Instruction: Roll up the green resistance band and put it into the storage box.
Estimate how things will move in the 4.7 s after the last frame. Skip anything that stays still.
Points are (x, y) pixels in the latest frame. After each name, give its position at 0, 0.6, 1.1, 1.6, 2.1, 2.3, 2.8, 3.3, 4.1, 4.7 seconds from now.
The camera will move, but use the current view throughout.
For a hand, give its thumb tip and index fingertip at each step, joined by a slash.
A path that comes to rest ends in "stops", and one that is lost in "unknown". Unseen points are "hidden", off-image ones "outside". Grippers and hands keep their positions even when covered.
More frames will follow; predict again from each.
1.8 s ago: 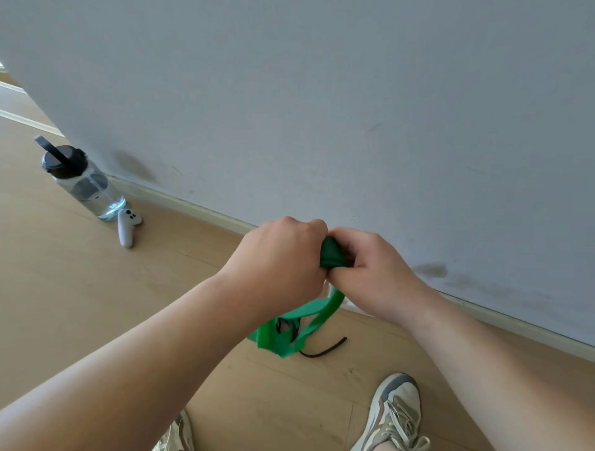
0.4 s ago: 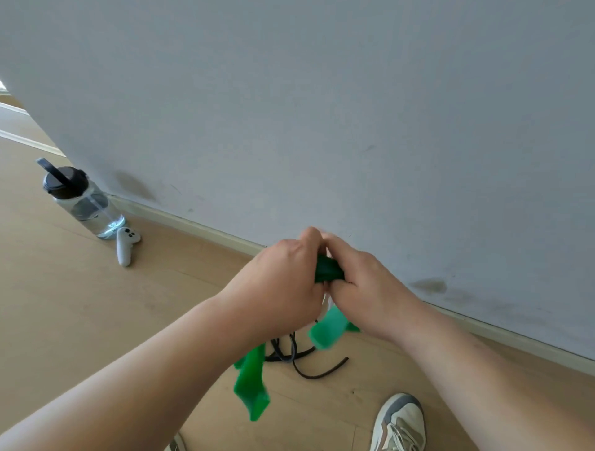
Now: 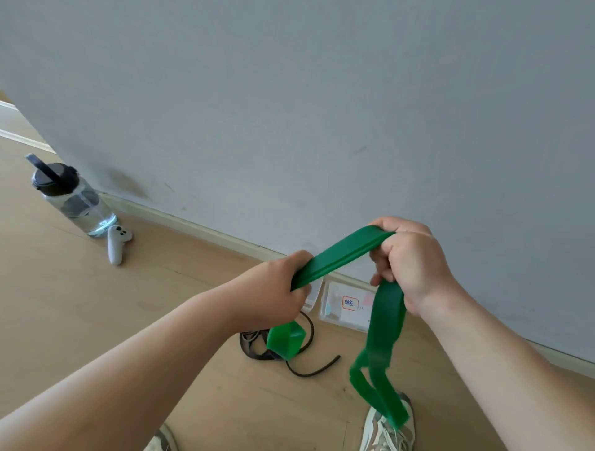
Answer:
green resistance band: (344, 251) (315, 260) (311, 267) (314, 262) (300, 262) (296, 253) (329, 260) (325, 251) (320, 268) (302, 322)
left hand: (306, 283)/(312, 279) (297, 261)/(301, 261) (291, 285)/(283, 281) (328, 270)/(309, 271) (305, 278)/(298, 275) (278, 259)/(292, 255) (303, 266)/(307, 260) (309, 260)/(324, 245) (285, 263)/(289, 267) (302, 276)/(302, 267)
right hand: (385, 261)/(360, 251) (324, 299)/(316, 249) (338, 281)/(320, 278) (355, 271)/(323, 266) (329, 251)/(338, 278) (332, 250)/(341, 274) (297, 290)/(314, 229) (331, 260)/(301, 213) (346, 293)/(336, 290) (319, 288)/(295, 274)

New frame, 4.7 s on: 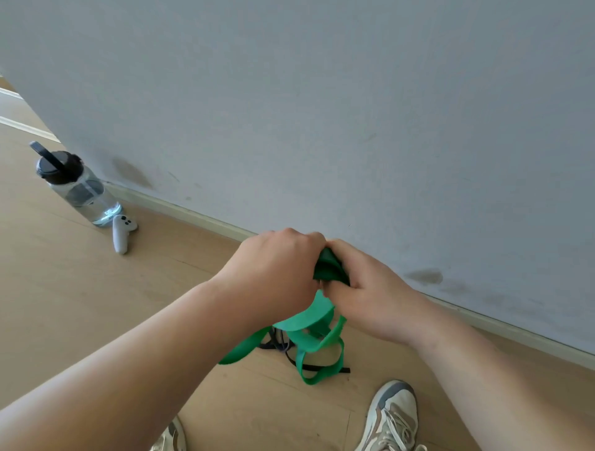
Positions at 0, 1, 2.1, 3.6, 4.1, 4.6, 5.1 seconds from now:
green resistance band: (311, 312) (345, 326) (349, 337) (353, 330) (352, 316) (313, 311) (343, 358)
left hand: (312, 266)/(312, 256) (289, 236)/(278, 230) (274, 204)/(275, 205) (347, 276)/(329, 200) (280, 236)/(295, 240) (311, 238)/(328, 241) (329, 224)/(332, 189)
right hand: (330, 278)/(305, 263) (360, 226)/(382, 262) (367, 231)/(389, 268) (346, 237)/(364, 270) (389, 228)/(398, 261) (315, 265)/(309, 196) (367, 208)/(354, 239)

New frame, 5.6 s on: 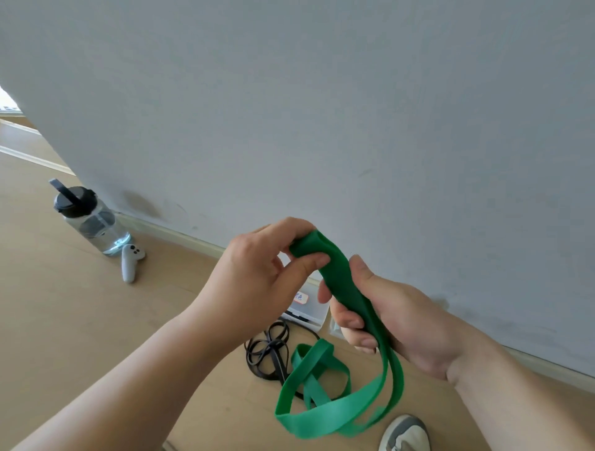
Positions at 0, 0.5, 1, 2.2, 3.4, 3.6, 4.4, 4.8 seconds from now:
green resistance band: (370, 322) (342, 359) (338, 359) (342, 364) (350, 351) (362, 353) (362, 362) (332, 351)
left hand: (320, 253)/(317, 244) (314, 276)/(314, 279) (329, 281)/(337, 276) (325, 290)/(326, 292) (329, 288)/(325, 288) (342, 305)/(330, 304) (331, 296)/(337, 291) (318, 275)/(316, 272)
right hand: (350, 254)/(320, 304) (330, 267)/(308, 264) (340, 281)/(335, 288) (342, 278)/(342, 298) (342, 272)/(314, 294) (346, 296)/(326, 313) (334, 288)/(320, 312) (331, 273)/(314, 283)

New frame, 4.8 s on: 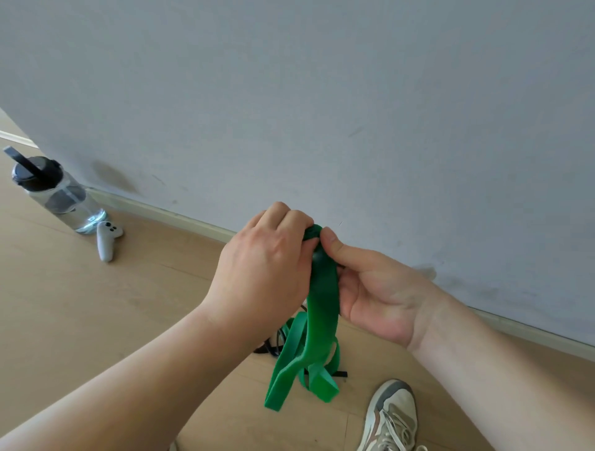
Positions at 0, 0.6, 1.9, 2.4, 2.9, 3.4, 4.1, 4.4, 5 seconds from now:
green resistance band: (322, 316) (347, 324) (328, 311) (319, 301) (305, 267) (329, 288) (296, 280) (289, 248) (307, 260)
left hand: (307, 238)/(304, 235) (319, 283)/(340, 261) (332, 271)/(312, 245) (324, 239)/(304, 231) (310, 195)/(300, 185) (314, 234)/(303, 237) (307, 218)/(297, 193) (299, 185)/(286, 170) (301, 196)/(299, 185)
right hand: (320, 234)/(302, 245) (330, 273)/(310, 272) (324, 251)/(305, 242) (341, 209)/(308, 226) (331, 192)/(330, 172) (324, 226)/(322, 202) (330, 223)/(330, 211) (319, 220)/(322, 186) (320, 207)/(325, 182)

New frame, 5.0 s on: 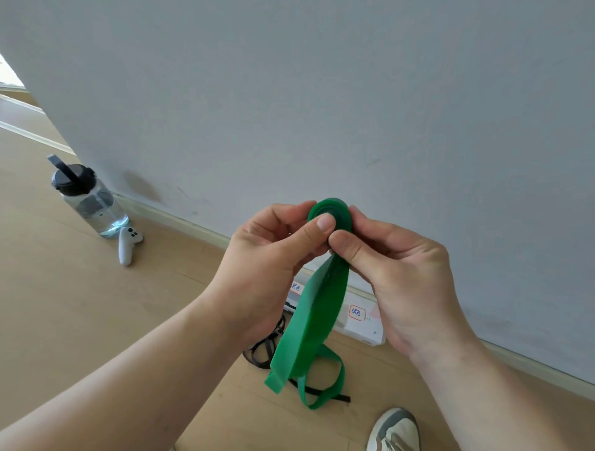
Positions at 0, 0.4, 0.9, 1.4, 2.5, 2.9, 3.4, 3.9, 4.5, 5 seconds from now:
green resistance band: (324, 284) (339, 319) (333, 309) (335, 270) (336, 265) (326, 312) (334, 262) (326, 284) (344, 262) (334, 271)
left hand: (324, 225)/(321, 214) (330, 281)/(322, 253) (325, 280)/(329, 261) (329, 241)/(338, 220) (331, 235)/(336, 218) (330, 293)/(333, 273) (335, 250)/(333, 226) (330, 302)/(332, 272) (340, 258)/(346, 229) (341, 287)/(334, 250)
right hand: (341, 237)/(345, 213) (341, 272)/(326, 255) (336, 273)/(342, 255) (348, 242)/(356, 210) (355, 239)/(357, 201) (329, 282)/(310, 262) (355, 255)/(351, 211) (333, 293)/(313, 265) (365, 265)/(362, 220) (349, 273)/(338, 247)

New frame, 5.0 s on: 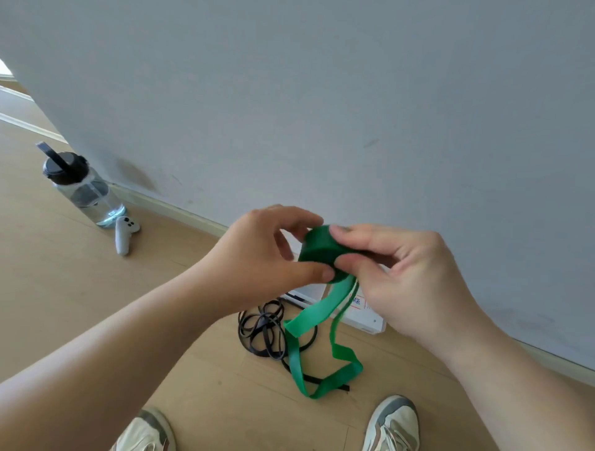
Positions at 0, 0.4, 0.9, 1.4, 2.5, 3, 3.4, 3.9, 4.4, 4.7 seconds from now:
green resistance band: (325, 256) (333, 250) (338, 237) (338, 225) (333, 227) (317, 260) (326, 238) (319, 257) (331, 220) (322, 210)
left hand: (333, 272)/(327, 234) (327, 249)/(316, 225) (334, 243)/(321, 224) (331, 227)/(328, 212) (323, 224)/(322, 217) (322, 284)/(318, 256) (331, 263)/(321, 233) (312, 269)/(312, 247) (315, 228)/(319, 218) (305, 220)/(312, 209)
right hand: (342, 258)/(329, 230) (354, 251)/(349, 213) (359, 243)/(358, 211) (364, 230)/(349, 195) (358, 235)/(342, 211) (325, 275)/(331, 230) (347, 260)/(337, 234) (339, 271)/(334, 237) (361, 224)/(337, 205) (368, 218)/(342, 204)

